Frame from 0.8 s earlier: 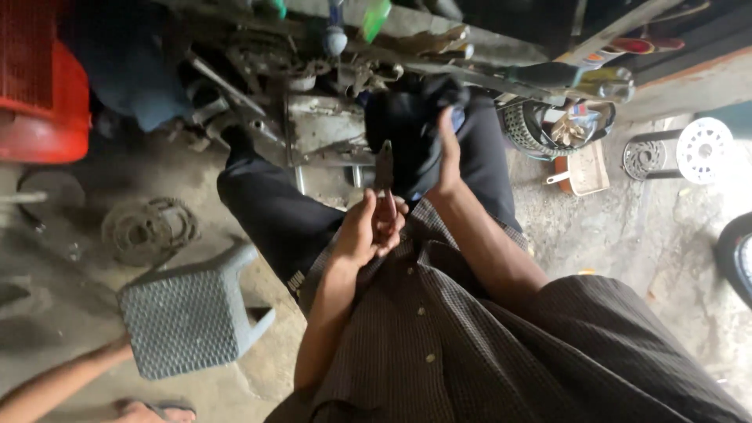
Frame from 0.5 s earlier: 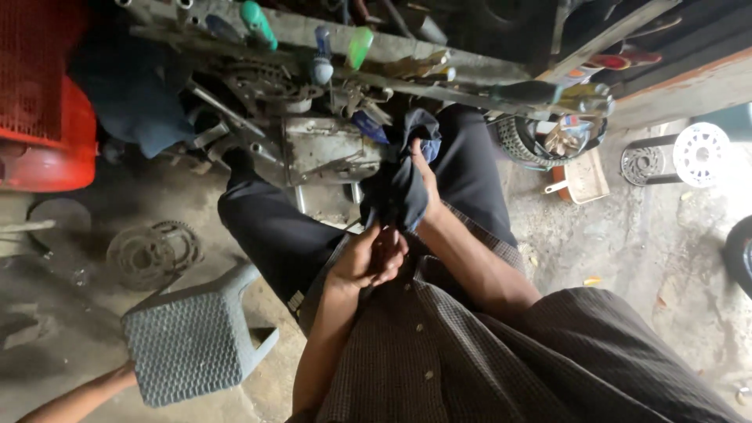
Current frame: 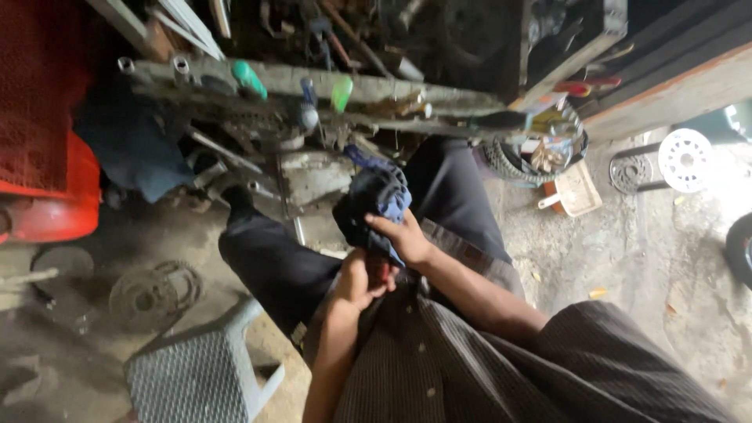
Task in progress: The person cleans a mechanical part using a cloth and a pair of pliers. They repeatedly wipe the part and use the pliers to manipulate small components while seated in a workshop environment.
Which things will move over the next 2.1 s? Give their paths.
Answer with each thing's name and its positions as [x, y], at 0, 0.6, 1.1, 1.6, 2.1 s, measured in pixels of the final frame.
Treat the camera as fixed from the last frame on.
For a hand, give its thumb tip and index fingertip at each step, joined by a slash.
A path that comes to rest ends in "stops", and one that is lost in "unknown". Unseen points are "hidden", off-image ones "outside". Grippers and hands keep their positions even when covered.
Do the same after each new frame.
red-handled pliers: [381, 266] [356, 228] [336, 199] hidden hidden
left hand: [366, 243]/[388, 260] [364, 236]/[359, 223] [358, 219]/[348, 217] [353, 223]/[351, 209] [344, 219]/[346, 210]
right hand: [373, 217]/[371, 198] [363, 235]/[359, 214] [373, 233]/[372, 223] [375, 241]/[373, 223] [364, 243]/[366, 218]

